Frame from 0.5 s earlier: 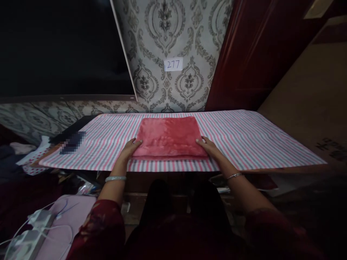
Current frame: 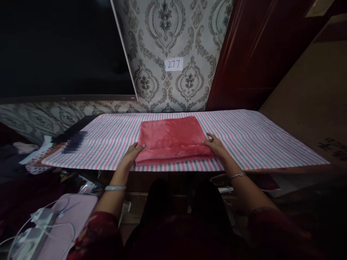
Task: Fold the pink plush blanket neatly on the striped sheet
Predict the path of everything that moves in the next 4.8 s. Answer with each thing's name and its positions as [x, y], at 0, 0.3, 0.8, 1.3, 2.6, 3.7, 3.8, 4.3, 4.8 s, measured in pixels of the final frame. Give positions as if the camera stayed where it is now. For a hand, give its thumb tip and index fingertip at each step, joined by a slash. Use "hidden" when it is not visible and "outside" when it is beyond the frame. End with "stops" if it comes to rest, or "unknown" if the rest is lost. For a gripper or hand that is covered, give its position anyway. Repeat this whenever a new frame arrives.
left hand: [146, 142]/[141, 141] [153, 142]/[147, 132] [168, 151]/[162, 139] [166, 148]/[161, 138] [160, 129]/[155, 124] [171, 130]/[169, 125] [171, 129]/[169, 124] [157, 134]/[154, 128] [171, 148]/[167, 138]
right hand: [202, 140]/[205, 134] [194, 138]/[193, 129] [180, 148]/[181, 138] [180, 144]/[180, 136] [180, 127]/[183, 122] [175, 128]/[175, 123] [175, 128]/[175, 122] [186, 132]/[187, 125] [183, 146]/[182, 138]

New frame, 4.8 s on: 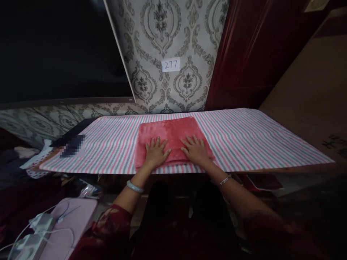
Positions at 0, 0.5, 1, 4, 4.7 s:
left hand: [170, 149]/[166, 139] [157, 150]/[154, 143] [141, 149]/[135, 146] [144, 122]/[141, 126] [142, 122]/[140, 126]
right hand: [182, 147]/[181, 139] [191, 146]/[190, 139] [201, 142]/[206, 139] unknown

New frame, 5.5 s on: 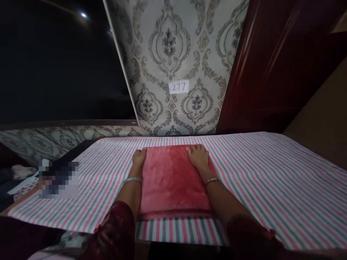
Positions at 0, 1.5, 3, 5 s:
left hand: [145, 147]/[142, 151] [175, 181]/[170, 165] [156, 197]/[153, 181] unknown
right hand: [188, 148]/[191, 147] [185, 176]/[186, 161] [194, 189]/[192, 175] [219, 188]/[220, 175]

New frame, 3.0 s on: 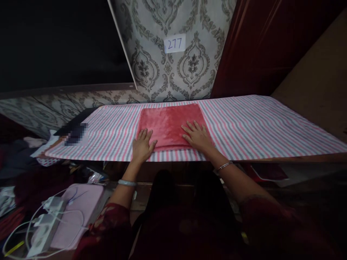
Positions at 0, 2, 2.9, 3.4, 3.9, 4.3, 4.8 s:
right hand: [183, 134]/[183, 126] [203, 131]/[205, 126] [203, 133]/[204, 128] [203, 132]/[204, 128] [203, 133]/[204, 128] [203, 125]/[204, 121] [199, 120]/[203, 114]

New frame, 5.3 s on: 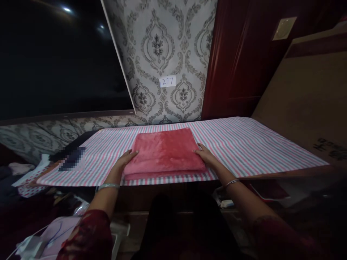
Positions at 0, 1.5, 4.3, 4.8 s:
right hand: [194, 151]/[197, 143] [173, 142]/[176, 135] [195, 154]/[197, 149] [191, 149]/[197, 145]

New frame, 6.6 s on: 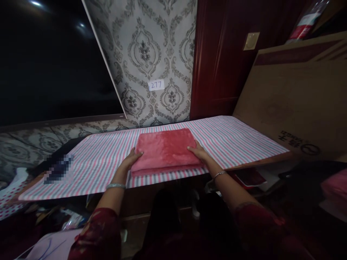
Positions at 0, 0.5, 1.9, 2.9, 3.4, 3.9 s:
right hand: [187, 146]/[190, 139] [190, 149]/[194, 142] [175, 139]/[177, 133] [194, 149]/[197, 144] [190, 149]/[190, 147] [192, 144]/[193, 138]

